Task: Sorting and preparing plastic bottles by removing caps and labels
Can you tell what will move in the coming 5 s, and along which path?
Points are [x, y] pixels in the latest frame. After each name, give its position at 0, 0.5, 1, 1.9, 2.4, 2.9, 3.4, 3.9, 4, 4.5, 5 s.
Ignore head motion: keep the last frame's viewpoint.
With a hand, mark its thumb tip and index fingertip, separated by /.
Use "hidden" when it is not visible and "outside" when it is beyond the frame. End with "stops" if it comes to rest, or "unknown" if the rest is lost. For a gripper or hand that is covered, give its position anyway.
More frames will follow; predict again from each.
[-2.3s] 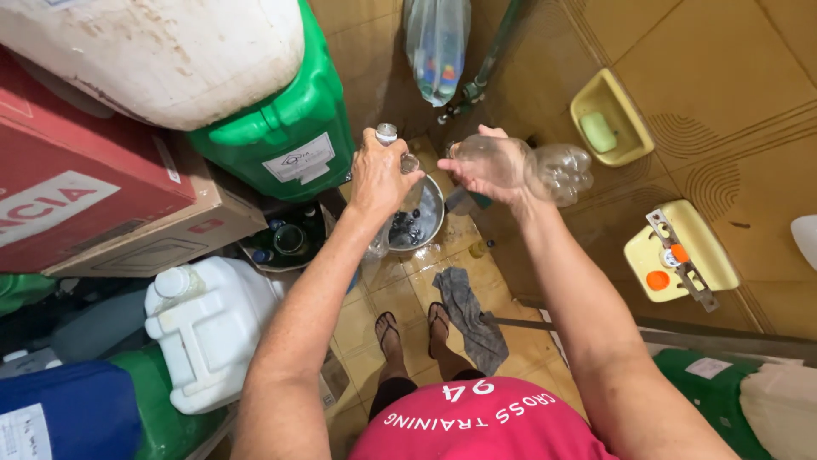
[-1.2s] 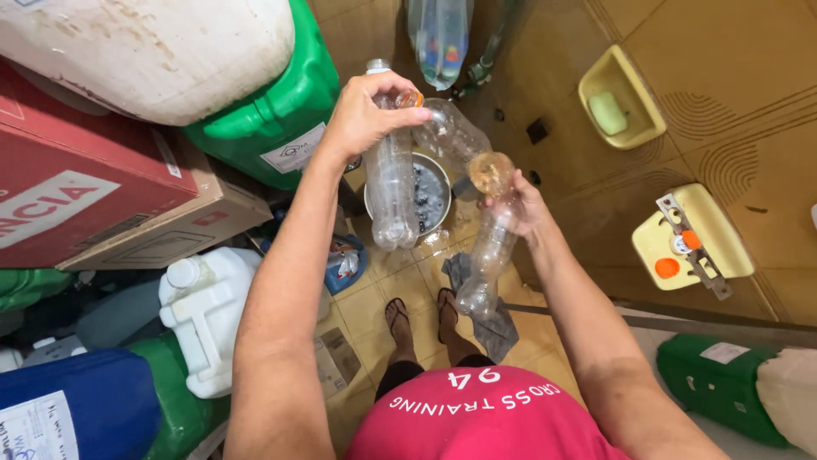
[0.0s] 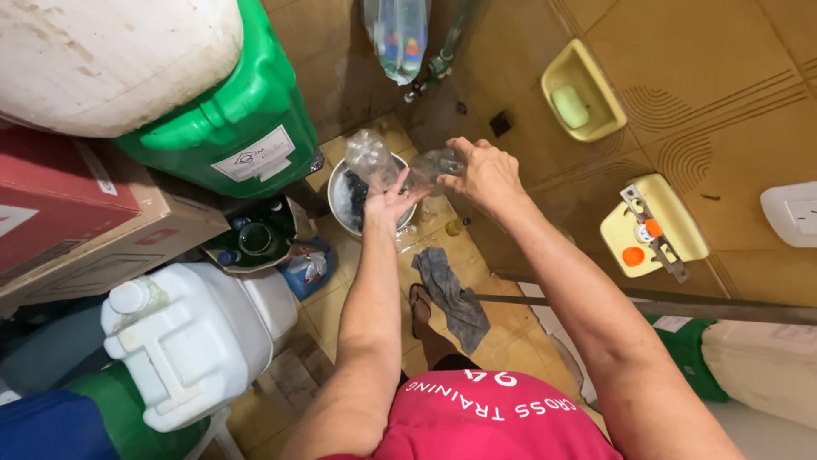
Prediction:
clear plastic bottle with white neck ring: [371, 161] [393, 188] [363, 119] [307, 202] [314, 206] [350, 246] [465, 282] stops
clear plastic bottle with orange neck ring: [434, 167] [430, 171] [424, 143] [375, 231] [362, 233] [385, 239] [450, 235] [433, 246] [434, 246] [424, 244] [419, 243]
clear plastic bottle with orange neck ring: hidden [561, 223] [525, 209] [469, 186] [470, 193] [466, 214] [419, 339] [436, 329] stops
orange bottle cap: [632, 256] [632, 256] [632, 256] [632, 256] [632, 256] [632, 256] [632, 256] [609, 247] [607, 243] [532, 221] [509, 228]
left hand: [372, 172]/[404, 170] [383, 156]/[412, 149] [414, 156]/[419, 142] [368, 145]/[366, 160] [356, 131]/[364, 156] [396, 160]/[370, 166] [499, 255]/[475, 239] [503, 260]/[485, 242] [505, 261]/[485, 243] [508, 273]/[493, 250] [496, 266]/[483, 245]
right hand: [444, 181]/[448, 146] [435, 186]/[435, 148] [435, 221]/[443, 155] [485, 143]/[458, 130] [480, 152]/[452, 152] [489, 158]/[484, 156] [491, 357]/[479, 288] [594, 244]/[606, 238] [588, 246]/[608, 226] [509, 244]/[521, 216] [508, 237]/[503, 217]

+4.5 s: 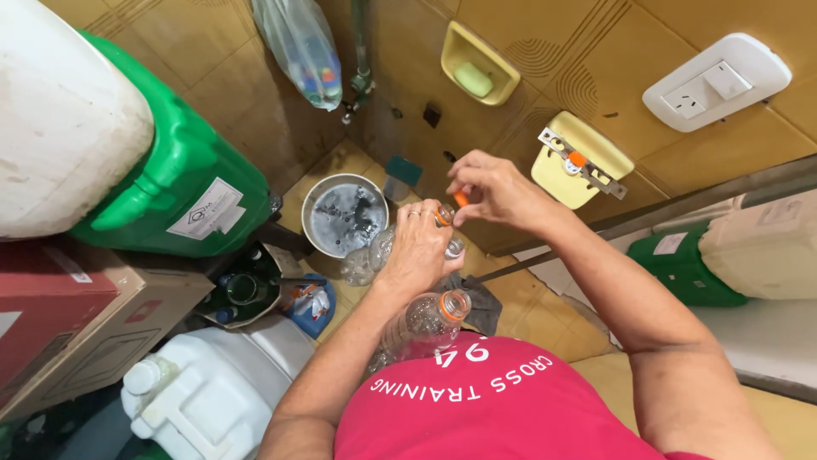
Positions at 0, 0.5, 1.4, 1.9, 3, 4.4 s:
clear plastic bottle with orange neck ring: [383, 250] [377, 251] [377, 253] [382, 252] [387, 258] [394, 263]
orange bottle cap: [461, 198] [439, 210] [439, 211] [438, 215] [441, 216] [447, 227]
orange bottle cap: [577, 160] [577, 160] [577, 160] [577, 160] [514, 203] hidden
left hand: [467, 252]/[447, 235] [454, 249]/[436, 234] [454, 252]/[437, 237] [456, 253]/[438, 240] [461, 255]/[441, 241] [464, 274]/[443, 254]
right hand: [451, 225]/[453, 197] [444, 218]/[433, 203] [437, 187]/[452, 213] [481, 185]/[465, 161] [529, 217]/[508, 204] [477, 309]/[463, 302]

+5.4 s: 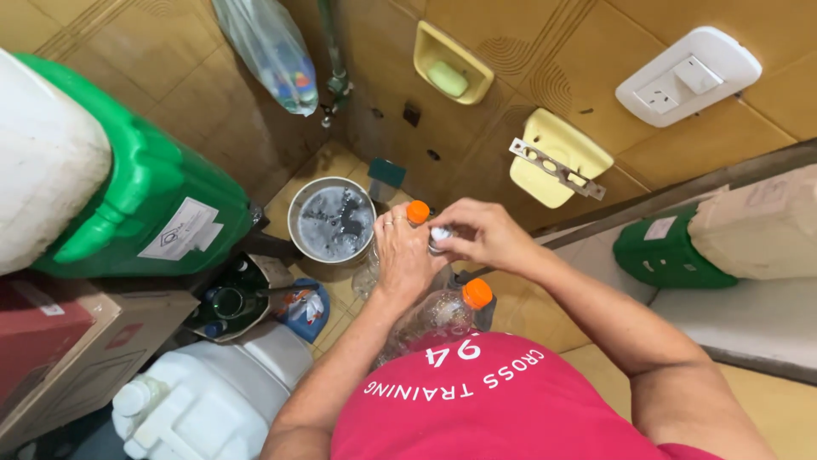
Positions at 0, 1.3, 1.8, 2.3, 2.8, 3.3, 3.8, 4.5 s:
clear plastic bottle with white neck ring: [428, 270] [319, 394] outside outside outside outside outside outside
clear plastic bottle with orange neck ring: [383, 258] outside outside outside outside outside outside outside
clear plastic bottle with orange neck ring: [437, 321] [392, 395] outside outside outside outside outside outside
orange bottle cap: [417, 212] outside outside outside outside outside outside outside
orange bottle cap: [476, 293] [398, 338] [338, 431] outside outside outside outside outside
white bottle cap: [439, 235] [315, 354] outside outside outside outside outside outside
left hand: [457, 252]/[429, 235] [341, 337]/[313, 341] [282, 449]/outside outside outside outside outside outside
right hand: [437, 244]/[434, 225] [332, 345]/[316, 336] [235, 442]/[210, 444] outside outside outside outside outside

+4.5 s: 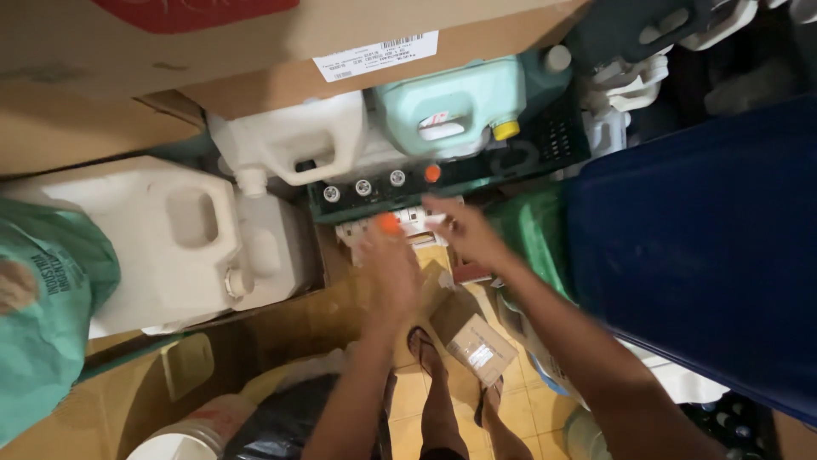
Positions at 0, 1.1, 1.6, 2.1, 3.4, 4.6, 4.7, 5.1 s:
clear plastic bottle with orange neck ring: [380, 258] [466, 144] [496, 126] stops
orange bottle cap: [388, 224] [462, 160] [510, 150] stops
Coca-Cola bottle with white cap: hidden hidden hidden [339, 435] outside outside hidden hidden
left hand: [413, 244]/[404, 226] [447, 430]/[445, 419] outside outside outside outside outside outside
right hand: [431, 222]/[426, 196] [460, 158]/[458, 139] [454, 419]/[444, 415] [352, 431]/[360, 424] outside/[409, 454] outside outside outside

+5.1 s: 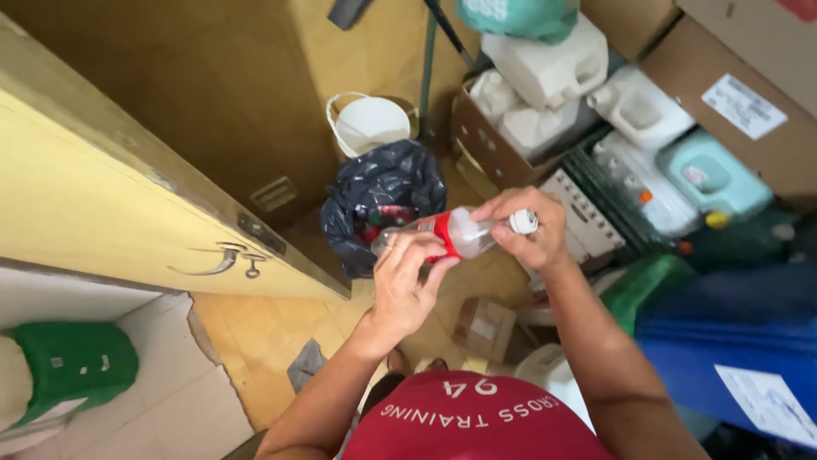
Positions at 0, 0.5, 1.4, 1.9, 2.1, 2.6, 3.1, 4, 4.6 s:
Coca-Cola bottle with white cap: [440, 236] [400, 233] [372, 285] [346, 331] [336, 339] [308, 362] [292, 368] [284, 368] [265, 363]
Coca-Cola bottle with white cap: hidden hidden hidden hidden hidden [338, 326] [324, 330] [314, 331] [310, 330]
red Coca-Cola label: [442, 236] [394, 234] [366, 293] [343, 342] [337, 352] [317, 371] [301, 379] [297, 375] [256, 376]
left hand: [459, 255]/[446, 248] [409, 249]/[399, 247] [383, 301]/[378, 303] [344, 347]/[338, 344] [330, 351]/[330, 351] [311, 369]/[292, 374] [285, 386]/[292, 370] [284, 390]/[275, 392] [292, 434]/[289, 424]
right hand: [492, 231]/[493, 216] [434, 216]/[438, 207] [393, 251]/[392, 239] [358, 285]/[357, 271] [338, 301]/[338, 287] [282, 310]/[279, 301] [263, 316]/[257, 307] [243, 312]/[243, 304] [237, 287]/[239, 277]

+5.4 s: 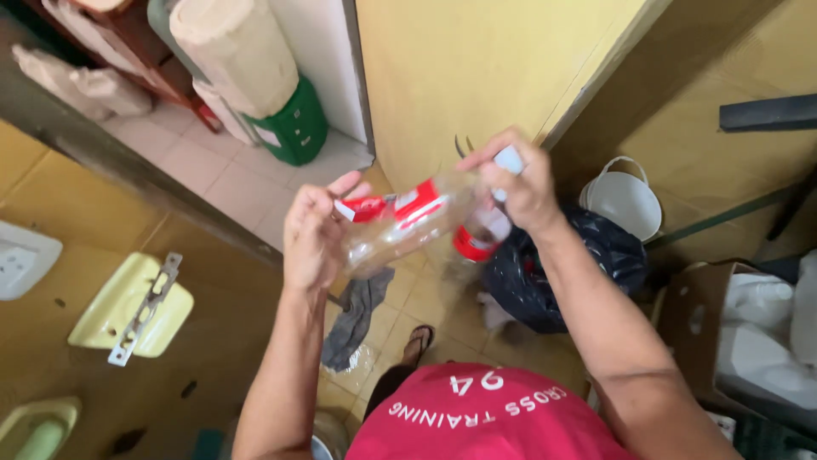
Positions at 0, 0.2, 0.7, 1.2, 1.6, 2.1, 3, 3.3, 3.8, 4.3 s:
Coca-Cola bottle with white cap: [419, 211] [431, 236] [434, 250] [428, 244] [425, 214] [387, 150] [470, 250] hidden hidden hidden
Coca-Cola bottle with white cap: [475, 240] [477, 250] [482, 255] [480, 247] [486, 231] [435, 232] [423, 244] [423, 234] [435, 230] [432, 228]
red Coca-Cola label: [393, 206] [413, 218] [420, 225] [394, 228] [363, 257] hidden hidden hidden hidden hidden
left hand: [338, 209]/[335, 211] [354, 201]/[355, 197] [405, 215]/[409, 223] [366, 193]/[370, 213] [346, 198]/[356, 222] [442, 265]/[413, 228] [347, 228]/[343, 233] [426, 249]/[407, 234] [439, 244]/[430, 238] [435, 244]/[424, 241]
right hand: [487, 166]/[491, 158] [506, 167]/[506, 158] [491, 156]/[487, 158] [463, 168]/[467, 170] [457, 163]/[464, 159] [469, 126]/[471, 130] [448, 156]/[449, 165] [445, 170]/[462, 171] [456, 174]/[476, 181] [455, 175]/[474, 182]

